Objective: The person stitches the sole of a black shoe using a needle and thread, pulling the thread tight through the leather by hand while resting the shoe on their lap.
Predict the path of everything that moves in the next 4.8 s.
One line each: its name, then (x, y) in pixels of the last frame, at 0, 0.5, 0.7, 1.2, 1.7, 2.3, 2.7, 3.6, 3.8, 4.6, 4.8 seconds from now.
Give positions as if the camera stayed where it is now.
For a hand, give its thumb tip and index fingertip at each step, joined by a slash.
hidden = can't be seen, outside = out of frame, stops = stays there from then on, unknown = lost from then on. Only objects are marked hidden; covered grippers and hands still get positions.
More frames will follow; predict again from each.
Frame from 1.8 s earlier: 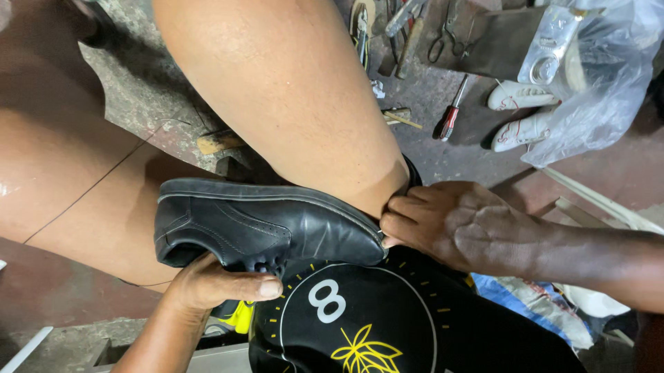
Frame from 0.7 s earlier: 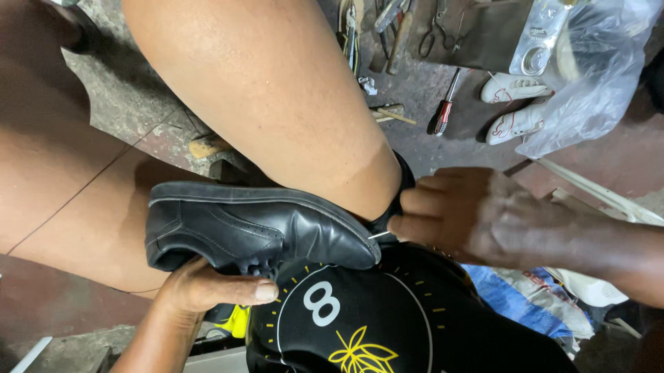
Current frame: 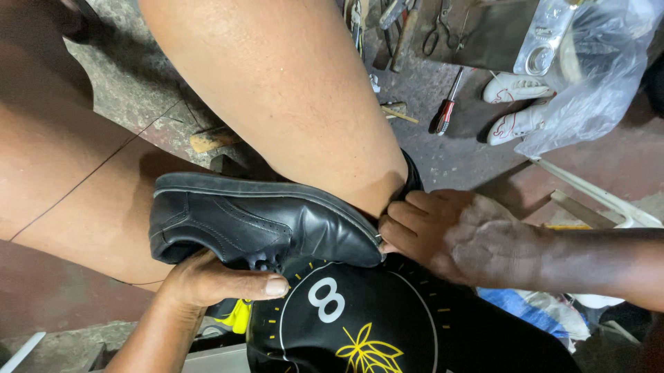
stitching awl with brass-colored handle: (383, 237) (416, 210) (432, 197) (413, 237) (408, 244) (383, 244) (383, 237) (375, 234) (373, 233) (439, 209) (439, 209)
left hand: (275, 285)/(283, 234) (269, 287)/(281, 233) (252, 294)/(277, 227) (249, 303)/(263, 237) (247, 301)/(261, 238) (251, 301)/(265, 235) (262, 305)/(270, 236) (272, 302)/(270, 238) (275, 287)/(281, 239) (104, 318)/(92, 315) (234, 305)/(203, 295)
right hand: (402, 252)/(397, 228) (395, 231)/(420, 197) (409, 194)/(396, 198) (423, 241)/(411, 223) (416, 251)/(399, 229) (432, 261)/(391, 232) (456, 258)/(399, 228) (385, 249)/(382, 236) (379, 237)/(376, 228) (297, 290)/(229, 282) (312, 296)/(268, 291)

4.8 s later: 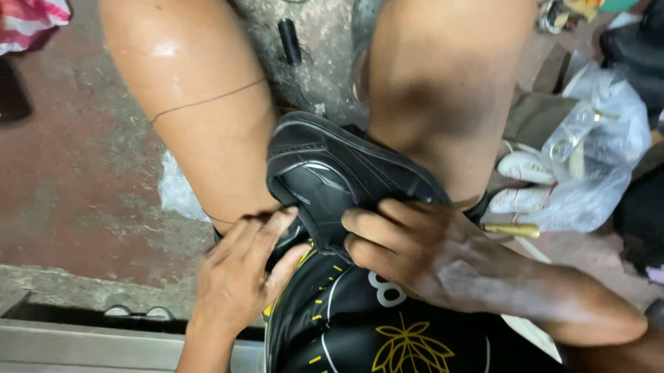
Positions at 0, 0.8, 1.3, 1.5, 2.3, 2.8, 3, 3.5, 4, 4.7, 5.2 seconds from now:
black leather shoe: (355, 176) (377, 179) (344, 187) (339, 184) (332, 181) (334, 181) (334, 179) (330, 181) (347, 173) (392, 161) (398, 152)
stitching awl with brass-colored handle: (508, 229) (508, 229) (466, 229) (456, 228) (447, 226) (448, 224) (449, 225) (509, 215) hidden hidden (546, 231)
black thread: (207, 100) (217, 84) (193, 71) (191, 70) (189, 68) (189, 66) (189, 65) (234, 57) (311, 40) (325, 51) (317, 46)
left hand: (295, 248)/(277, 223) (349, 228)/(354, 210) (327, 227)/(335, 202) (327, 227)/(335, 204) (323, 223)/(331, 202) (323, 223)/(335, 197) (321, 221)/(332, 194) (314, 223)/(321, 197) (285, 189)/(285, 177) (504, 210)/(506, 194) (474, 210)/(522, 175)
right hand: (384, 265)/(349, 243) (381, 275)/(375, 258) (491, 238)/(482, 225) (484, 243)/(479, 225) (468, 244)/(464, 219) (478, 245)/(472, 220) (483, 243)/(475, 214) (473, 216)/(536, 198) (504, 219)/(553, 208) (504, 258)/(511, 218) (520, 236)/(510, 232)

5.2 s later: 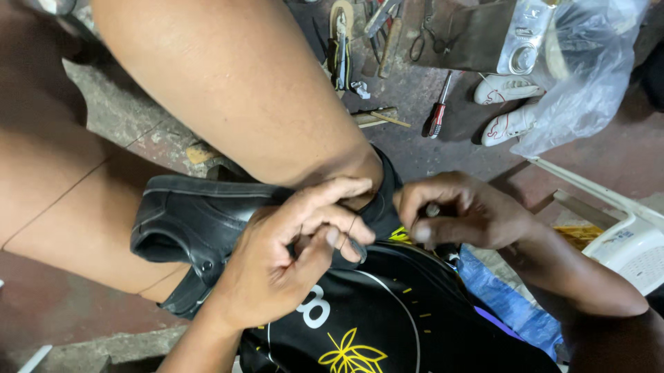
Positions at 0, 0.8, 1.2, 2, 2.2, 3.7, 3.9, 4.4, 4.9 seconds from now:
black leather shoe: (228, 220) (231, 217) (234, 225) (235, 230) (233, 250) (244, 239) (251, 234) stops
stitching awl with brass-colored handle: (433, 210) (392, 202) (396, 213) (406, 240) (394, 240) (383, 236) (382, 237) (379, 253) (394, 219)
black thread: (57, 200) (54, 197) (51, 209) (61, 212) (23, 240) (23, 240) (40, 232) (59, 219) (64, 206)
left hand: (327, 238)/(353, 187) (376, 274)/(360, 152) (376, 277)/(364, 159) (322, 294)/(343, 245) (185, 305)/(157, 289) (173, 287)/(169, 274) (213, 270)/(213, 254) (213, 267)/(213, 259) (221, 286)/(224, 257)
right hand: (387, 240)/(384, 235) (389, 217)/(387, 200) (561, 30)/(545, 14) (393, 272)/(376, 211) (379, 280)/(364, 215) (353, 264)/(351, 220) (348, 267)/(345, 224) (379, 292)/(349, 202) (365, 240)/(380, 243)

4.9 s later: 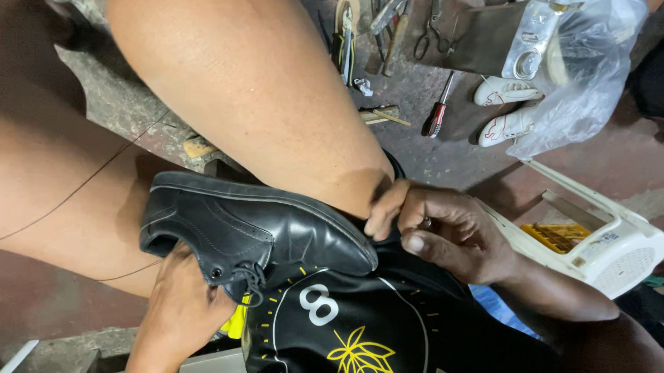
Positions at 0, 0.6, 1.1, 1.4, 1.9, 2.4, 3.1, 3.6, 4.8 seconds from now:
black leather shoe: (259, 228) (257, 240) (252, 237) (264, 219) (262, 213) (250, 215) (242, 217) (242, 212) (223, 264)
stitching awl with brass-colored handle: (426, 222) (415, 233) (407, 241) (403, 245) (380, 246) (373, 242) (373, 239) (372, 238) (402, 273)
black thread: (67, 197) (73, 226) (66, 224) (82, 193) (82, 193) (82, 193) (82, 193) (82, 193) (95, 218)
left hand: (232, 284)/(235, 254) (211, 292)/(213, 263) (361, 255)/(355, 217) (367, 258)/(369, 220) (362, 262)/(365, 222) (358, 258)/(358, 219) (359, 271)/(357, 221) (363, 266)/(357, 218) (181, 287)/(162, 291)
right hand: (397, 242)/(409, 246) (352, 244)/(377, 250) (433, 210)/(408, 215) (424, 249)/(401, 231) (413, 258)/(382, 238) (423, 265)/(384, 236) (411, 246)/(380, 229) (404, 244)/(380, 230) (279, 310)/(223, 298)

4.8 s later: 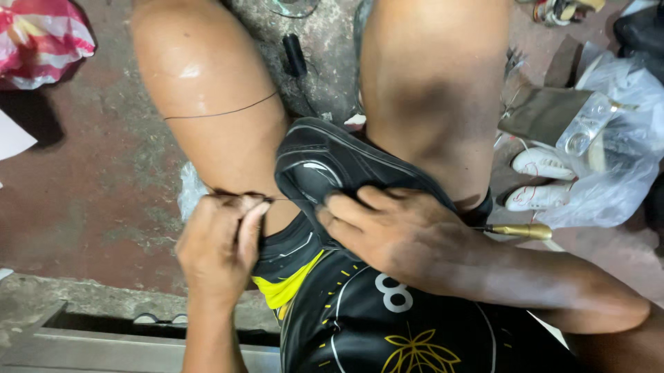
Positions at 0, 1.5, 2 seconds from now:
black leather shoe: (358, 174) (373, 182) (340, 202)
stitching awl with brass-colored handle: (516, 230) hidden (483, 222)
black thread: (221, 113) (241, 119) (200, 119)
left hand: (260, 207)/(248, 201) (354, 227)/(348, 217) (328, 233)/(336, 212)
right hand: (363, 248)/(322, 218) (382, 250)/(351, 240) (473, 235)/(454, 213)

